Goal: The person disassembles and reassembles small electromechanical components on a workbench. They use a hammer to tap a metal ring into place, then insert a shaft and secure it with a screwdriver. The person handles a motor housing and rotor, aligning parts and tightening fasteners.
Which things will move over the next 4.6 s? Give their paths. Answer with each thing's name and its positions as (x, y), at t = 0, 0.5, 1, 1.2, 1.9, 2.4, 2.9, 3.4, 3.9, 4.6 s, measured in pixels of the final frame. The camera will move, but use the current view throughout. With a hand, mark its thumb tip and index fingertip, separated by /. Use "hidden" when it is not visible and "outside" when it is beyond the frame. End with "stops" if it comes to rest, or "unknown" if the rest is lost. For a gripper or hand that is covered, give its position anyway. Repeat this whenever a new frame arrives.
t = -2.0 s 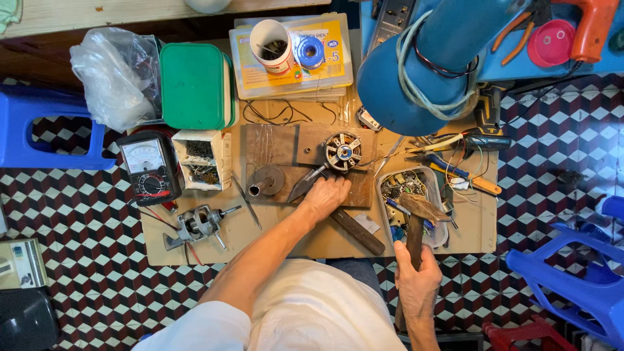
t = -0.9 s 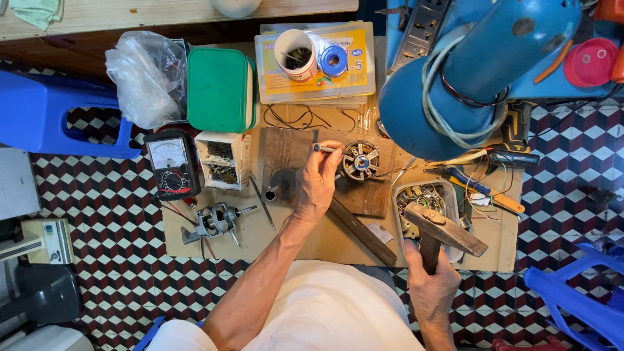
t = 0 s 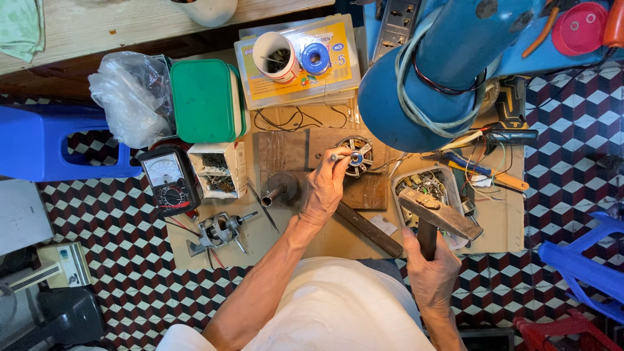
wooden-handled hammer: (428, 232) (425, 229) (420, 223) (419, 220) (414, 206) (377, 181) (376, 185) (404, 204) (401, 200) (396, 205)
right hand: (406, 232)/(413, 246) (405, 229)/(411, 237) (401, 226)/(410, 228) (401, 225)/(415, 226) (401, 219)/(416, 205) (378, 204)/(388, 173) (379, 208)/(388, 180) (396, 222)/(413, 200) (394, 220)/(409, 196) (387, 221)/(404, 197)

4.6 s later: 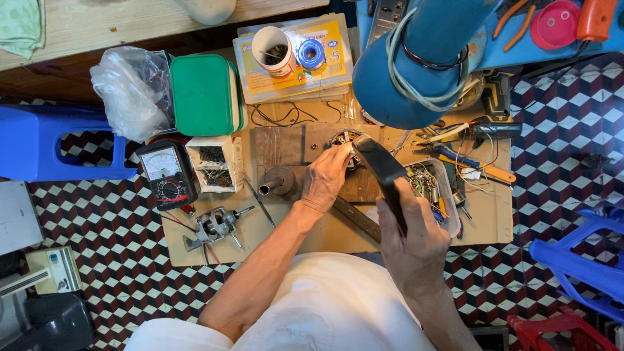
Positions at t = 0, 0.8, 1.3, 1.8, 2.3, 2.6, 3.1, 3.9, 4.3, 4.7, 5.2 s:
wooden-handled hammer: (389, 188) (394, 183) (394, 180) (388, 181) (373, 181) (371, 183) (379, 185) (430, 217) (424, 210) (417, 197) (418, 209)
short metal punch: (346, 149) (342, 148) (345, 150) (349, 151) hidden hidden hidden (325, 187) hidden hidden hidden
motor housing with copper windings: (347, 148) (347, 148) (347, 148) (347, 148) (347, 148) (347, 148) (347, 148) (347, 148) (347, 148) (351, 147) (327, 169)
left hand: (347, 157)/(350, 148) (343, 152)/(342, 146) (346, 155)/(347, 147) (348, 156)/(349, 148) (349, 159)/(347, 152) (346, 158)/(351, 149) (348, 157)/(351, 150) (330, 193)/(330, 192) (349, 199)/(336, 184) (362, 163)/(343, 124) (341, 182)/(310, 155)
right hand: (381, 204)/(396, 180) (389, 202)/(401, 182) (389, 200)/(399, 181) (383, 202)/(395, 181) (373, 197)/(383, 175) (374, 199)/(382, 175) (377, 197)/(390, 178) (426, 230)/(441, 218) (420, 225)/(437, 211) (396, 213)/(409, 195) (358, 177)/(379, 143)

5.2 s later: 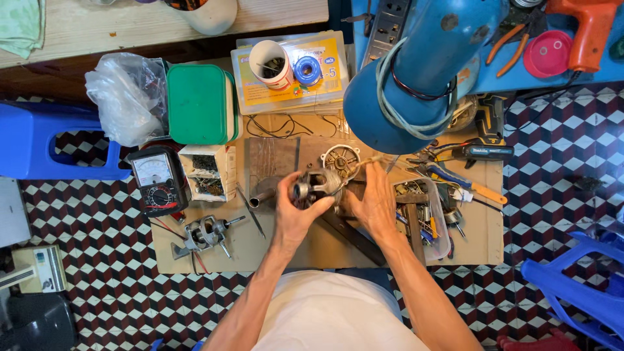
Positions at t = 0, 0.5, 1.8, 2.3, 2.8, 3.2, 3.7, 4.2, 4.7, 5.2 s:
motor housing with copper windings: (316, 186) (307, 213) (308, 200) (328, 165) (339, 163) (341, 160) (338, 163) (333, 161) (338, 149) (338, 149)
round motor end cover: (341, 160) (335, 162) (342, 161) (354, 204) (351, 200) stops
small metal bushing: hidden hidden hidden hidden hidden hidden hidden hidden (381, 182) (366, 162)
left hand: (329, 201)/(300, 171) (303, 219)/(313, 206) (283, 193)/(320, 188) (320, 165)/(337, 160) (333, 161)/(345, 161) (332, 158)/(335, 153) (326, 166)/(327, 154) (317, 163)/(320, 154) (311, 165)/(309, 155) (354, 163)/(359, 153)
right hand: (348, 194)/(370, 161) (327, 185)/(350, 144) (356, 167)/(364, 178) (370, 205)/(373, 214) (372, 210)/(367, 215) (374, 179)/(367, 177) (364, 173)/(359, 168) (363, 173)/(358, 167) (375, 189)/(386, 163) (387, 162)/(381, 157)

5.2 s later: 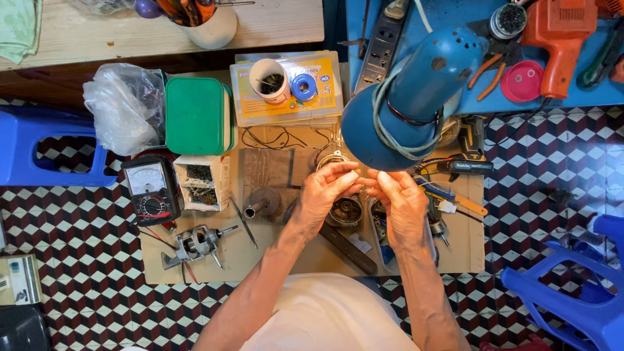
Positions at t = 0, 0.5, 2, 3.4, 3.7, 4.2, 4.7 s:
small metal bushing: (363, 175) (357, 167) (352, 169) (354, 172) (354, 172) (351, 171) hidden
left hand: (352, 176)/(356, 167) (355, 176)/(356, 158) (352, 177)/(350, 160) (353, 182)/(353, 161) (353, 181)/(352, 162) (350, 177)/(347, 164) (329, 156)/(338, 155)
right hand: (382, 176)/(376, 171) (371, 167)/(366, 157) (372, 165)/(363, 161) (370, 172)/(367, 164) (369, 172)/(367, 164) (373, 174)/(371, 165) (375, 178)/(372, 171)

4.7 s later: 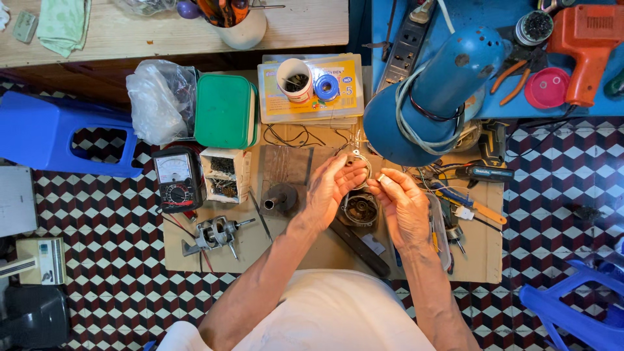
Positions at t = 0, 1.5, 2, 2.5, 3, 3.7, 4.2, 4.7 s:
small metal bushing: hidden (340, 195) (274, 239) (319, 228) (338, 224) (369, 226) (359, 221) (352, 183)
long steel shaft: hidden (415, 147) (415, 147) (415, 147) (415, 147) (430, 147) (442, 147) (411, 205)
left hand: (342, 157)/(351, 156) (333, 198)/(341, 198) (266, 238)/(273, 235) (310, 227)/(317, 229) (329, 222)/(331, 223) (354, 227)/(363, 218) (346, 224)/(353, 219) (341, 180)/(351, 178)
right hand: (386, 181)/(384, 173) (341, 208)/(344, 182) (317, 258)/(323, 259) (379, 242)/(376, 246) (482, 225)/(475, 225) (417, 149)/(417, 142) (442, 149)/(448, 144) (430, 223)/(428, 214)

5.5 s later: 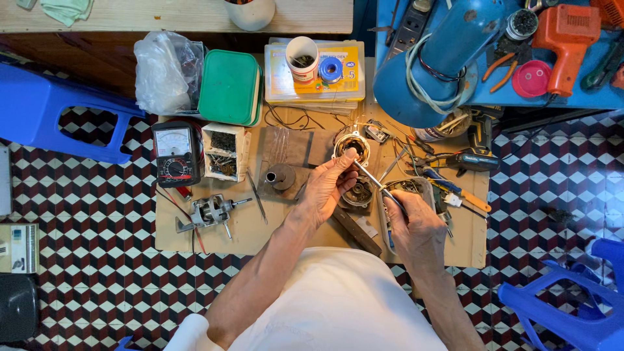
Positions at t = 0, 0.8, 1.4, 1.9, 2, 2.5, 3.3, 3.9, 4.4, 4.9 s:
small metal bushing: (352, 160) (356, 154) (369, 168) (371, 168) (373, 169) (374, 169) (355, 164) (352, 166) (351, 169) (349, 170)
long steel shaft: (384, 190) (374, 189) (435, 195) (427, 193) (427, 193) (416, 199) (389, 191) (368, 188) (363, 206) (360, 193)
left hand: (349, 155)/(352, 161) (350, 151)/(363, 152) (359, 159)/(371, 162) (367, 160)/(376, 167) (369, 160)/(377, 168) (371, 163)/(381, 167) (352, 156)/(355, 167) (351, 159)/(359, 170) stops
right hand: (387, 201)/(392, 195) (385, 200)/(369, 206) (414, 192)/(419, 187) (405, 184)/(408, 181) (403, 183)/(407, 181) (397, 183)/(400, 180) (427, 211)/(389, 183) (370, 199)/(378, 206) (372, 198)/(358, 206) (361, 199)/(360, 200)

